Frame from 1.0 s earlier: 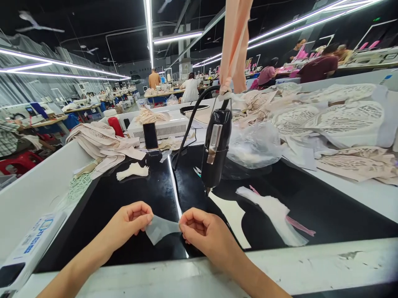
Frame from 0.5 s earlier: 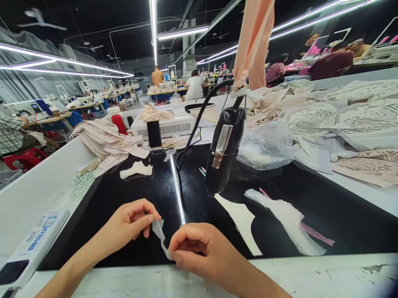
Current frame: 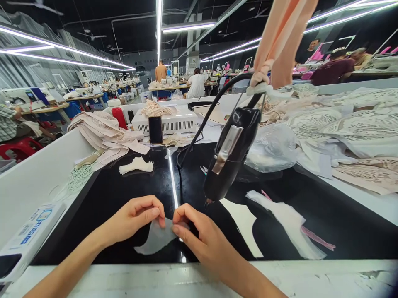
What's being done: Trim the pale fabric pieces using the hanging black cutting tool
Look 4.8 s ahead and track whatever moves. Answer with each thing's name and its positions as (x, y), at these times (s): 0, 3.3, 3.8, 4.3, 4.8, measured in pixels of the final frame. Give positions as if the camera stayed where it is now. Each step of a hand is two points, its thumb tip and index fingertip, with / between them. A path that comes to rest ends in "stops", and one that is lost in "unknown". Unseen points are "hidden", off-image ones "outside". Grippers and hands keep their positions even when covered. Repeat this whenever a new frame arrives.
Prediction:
translucent pale fabric piece: (159, 236) hidden hidden (171, 220) (171, 220)
translucent pale fabric piece: hidden (274, 213) (294, 222) (288, 224) (297, 224)
right hand: (175, 224)/(176, 230) (280, 208)/(272, 214) (303, 200)/(297, 202) (303, 218)/(296, 219) (340, 222)/(331, 224)

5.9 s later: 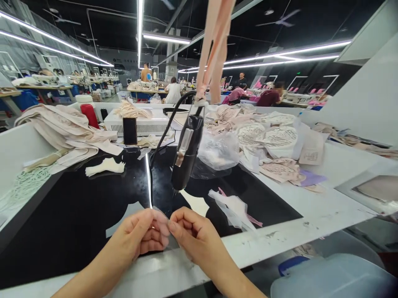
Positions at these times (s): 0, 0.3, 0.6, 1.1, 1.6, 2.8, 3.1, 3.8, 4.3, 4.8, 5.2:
translucent pale fabric piece: (129, 215) (129, 215) (129, 215) (129, 215) (129, 215) (129, 215) (132, 209) (133, 211) (135, 207) (135, 208) (139, 214)
translucent pale fabric piece: (160, 223) (146, 221) (137, 222) (131, 222) (125, 225) (137, 212) (137, 214) (138, 216) (140, 214) (141, 214) (146, 219)
left hand: (158, 210)/(166, 231) (146, 213)/(142, 228) (125, 206)/(119, 221) (117, 200)/(110, 218) (110, 225)/(114, 232) (131, 210)/(129, 213) (128, 213)/(125, 226) (128, 214)/(126, 226) (136, 221)/(143, 216) (138, 221)/(143, 214) (144, 229)/(147, 223)
right hand: (164, 221)/(171, 231) (154, 223)/(158, 226) (154, 224)/(164, 235) (142, 238)/(161, 245) (156, 211)/(150, 215) (149, 207)/(142, 210) (148, 207)/(141, 211) (148, 207)/(142, 212) (147, 206)/(142, 212) (148, 207)/(141, 211) (195, 200)/(198, 183)

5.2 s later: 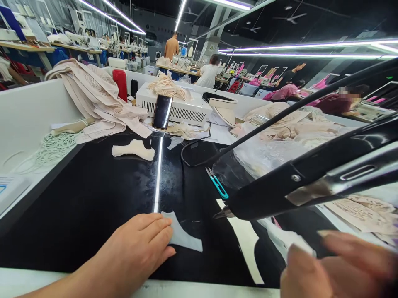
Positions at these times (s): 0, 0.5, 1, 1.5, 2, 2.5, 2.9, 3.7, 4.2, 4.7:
black corded cutting tool: (317, 174) (306, 164) (273, 175) (264, 170) (256, 170) (264, 173) (258, 170) (238, 167) (380, 215) (393, 237)
left hand: (176, 248)/(174, 233) (175, 255)/(175, 236) (175, 256)/(174, 238) (175, 257)/(173, 238) (176, 254)/(175, 239) (173, 254)/(172, 238) (174, 254)/(174, 238) (177, 259)/(175, 237) (178, 273)/(178, 243) (176, 275)/(178, 244)
right hand: (262, 239)/(293, 229) (255, 194)/(258, 160) (216, 193)/(232, 173) (214, 186)/(226, 167) (205, 186)/(220, 166) (215, 187)/(229, 165) (209, 185)/(219, 166) (194, 180)/(211, 161) (282, 236)/(282, 206) (298, 262)/(284, 208)

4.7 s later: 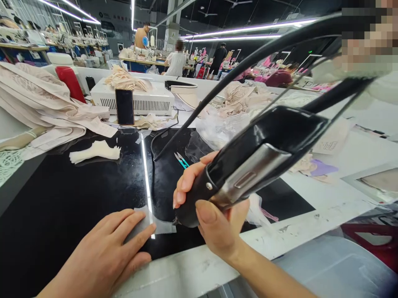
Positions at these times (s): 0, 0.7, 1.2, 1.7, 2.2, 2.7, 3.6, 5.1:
black corded cutting tool: (250, 166) (238, 168) (245, 171) (260, 180) (264, 163) (157, 159) (136, 157) (183, 147)
translucent pale fabric piece: (149, 221) (145, 215) (146, 214) (147, 216) (146, 219) (129, 228) (131, 226) (142, 227)
translucent pale fabric piece: (149, 220) (145, 214) (146, 213) (147, 215) (146, 218) (129, 228) (131, 226) (142, 226)
left hand: (151, 254)/(154, 227) (167, 246)/(169, 228) (164, 251)/(170, 232) (165, 251)/(171, 232) (134, 247)/(143, 223) (111, 234)/(119, 226) (113, 229)/(118, 223) (105, 230)/(128, 226)
right hand: (195, 204)/(207, 167) (180, 200)/(210, 179) (186, 201)/(213, 173) (202, 214)/(214, 177) unknown

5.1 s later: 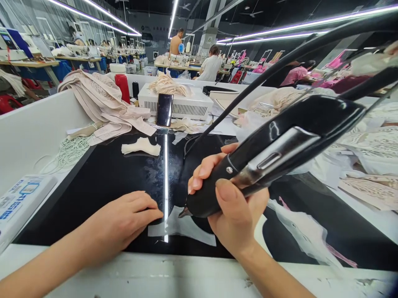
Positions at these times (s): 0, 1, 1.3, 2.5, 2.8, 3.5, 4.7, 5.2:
black corded cutting tool: (274, 153) (242, 152) (242, 155) (261, 150) (272, 149) (237, 149) (232, 154) (230, 155)
translucent pale fabric piece: (180, 225) (180, 224) (180, 224) (173, 216) (163, 199) (163, 202) (162, 205) (161, 207)
translucent pale fabric piece: (180, 224) (180, 223) (180, 224) (173, 215) (163, 198) (163, 202) (162, 205) (161, 207)
left hand: (148, 218)/(166, 220) (161, 247)/(187, 213) (159, 248)/(186, 214) (157, 221)/(156, 218) (150, 181)/(159, 185) (157, 235)/(173, 200) stops
right hand: (215, 178)/(227, 153) (195, 176)/(211, 150) (195, 180)/(209, 153) (219, 167)/(229, 146) (215, 169)/(229, 147) (190, 165)/(205, 158) (186, 174)/(202, 152) (186, 176)/(200, 154)

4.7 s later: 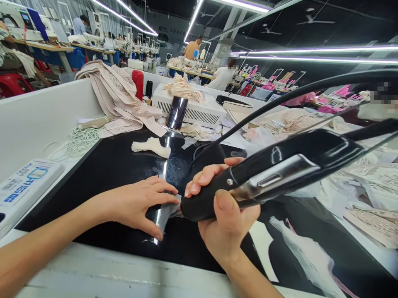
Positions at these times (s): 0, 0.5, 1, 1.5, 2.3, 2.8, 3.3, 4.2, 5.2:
black corded cutting tool: (271, 174) (272, 175) (275, 184) (313, 191) (324, 197) (326, 205) (330, 200) (323, 203) (356, 198)
translucent pale fabric piece: (167, 209) (166, 211) (166, 212) (180, 207) (185, 234) (186, 231) (189, 224) stops
translucent pale fabric piece: (167, 209) (166, 211) (166, 212) (180, 207) (185, 234) (186, 231) (189, 224) stops
left hand: (161, 240)/(180, 205) (161, 238)/(180, 206) (161, 239)/(177, 211) (167, 219)/(177, 208) (177, 254)/(193, 239) (176, 255)/(193, 234) (174, 257)/(194, 243) (170, 257)/(195, 240) (179, 255)/(186, 240)
right hand: (215, 187)/(229, 165) (217, 190)/(228, 167) (214, 200)/(224, 172) (250, 201)/(260, 176) (263, 207)/(269, 179) (266, 217)/(272, 182) (253, 201)/(268, 181) (249, 206)/(261, 183) (282, 197)/(294, 178)

